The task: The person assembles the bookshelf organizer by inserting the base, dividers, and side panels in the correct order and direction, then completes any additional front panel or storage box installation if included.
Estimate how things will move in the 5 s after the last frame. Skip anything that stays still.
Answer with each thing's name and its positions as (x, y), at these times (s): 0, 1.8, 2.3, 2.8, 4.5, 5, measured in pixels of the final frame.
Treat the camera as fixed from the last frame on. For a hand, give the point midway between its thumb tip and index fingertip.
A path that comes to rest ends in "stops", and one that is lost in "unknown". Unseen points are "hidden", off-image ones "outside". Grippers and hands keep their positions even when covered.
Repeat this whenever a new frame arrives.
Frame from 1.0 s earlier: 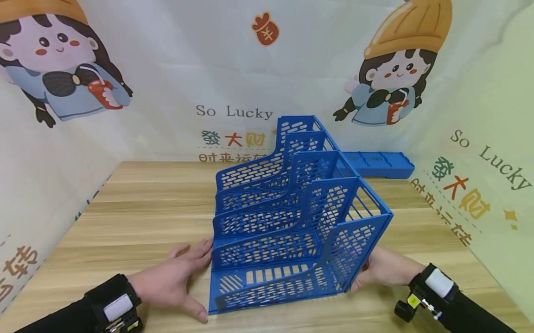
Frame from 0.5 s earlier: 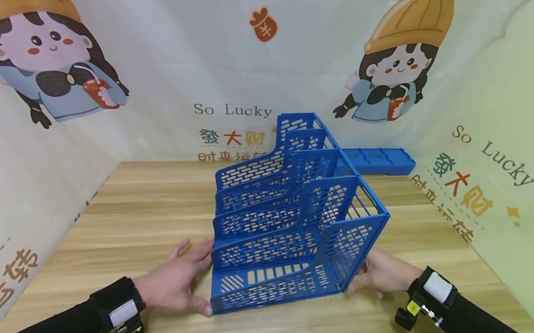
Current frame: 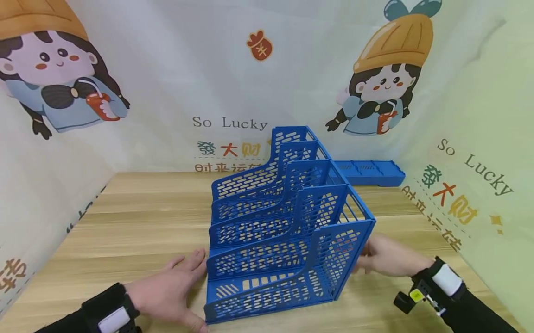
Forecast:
blue slotted file organizer rack: (284, 229) (262, 216) (259, 220) (264, 218) (248, 216) (230, 219)
left hand: (210, 281) (194, 186) (191, 165) (202, 135) (193, 198) unknown

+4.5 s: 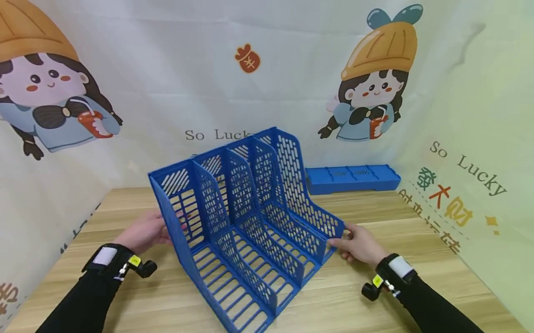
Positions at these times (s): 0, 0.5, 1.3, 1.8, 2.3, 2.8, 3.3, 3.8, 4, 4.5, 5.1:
blue slotted file organizer rack: (244, 227) (226, 230) (238, 213) (238, 209) (233, 210) (227, 211) stops
long blue compartment storage tray: (352, 179) (352, 179) (348, 176) (350, 193) (350, 211) (335, 208) (314, 216) (309, 221) (305, 210) (291, 195) (290, 202)
right hand: (318, 233) (294, 207) (335, 179) (336, 196) (364, 207) (345, 214) (316, 211) (305, 214) (301, 207) (289, 193) (288, 199)

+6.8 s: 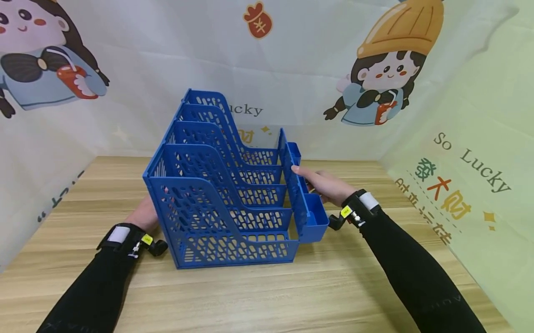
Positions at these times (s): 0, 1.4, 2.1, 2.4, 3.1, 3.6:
long blue compartment storage tray: (300, 187) (299, 188) (298, 200) stops
right hand: (287, 176) (286, 178) (283, 189) (285, 177) (278, 178) (277, 181)

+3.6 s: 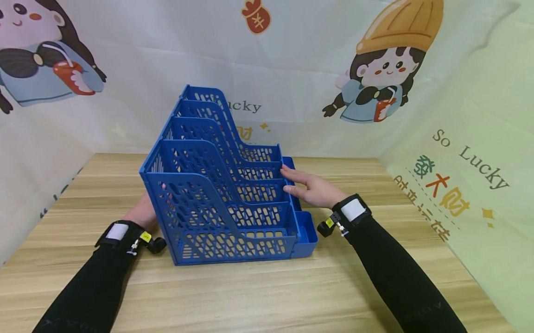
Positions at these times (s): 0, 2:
blue slotted file organizer rack: (217, 186) (264, 180)
long blue compartment storage tray: (296, 201) (267, 254)
left hand: (178, 178) (187, 207)
right hand: (275, 178) (315, 195)

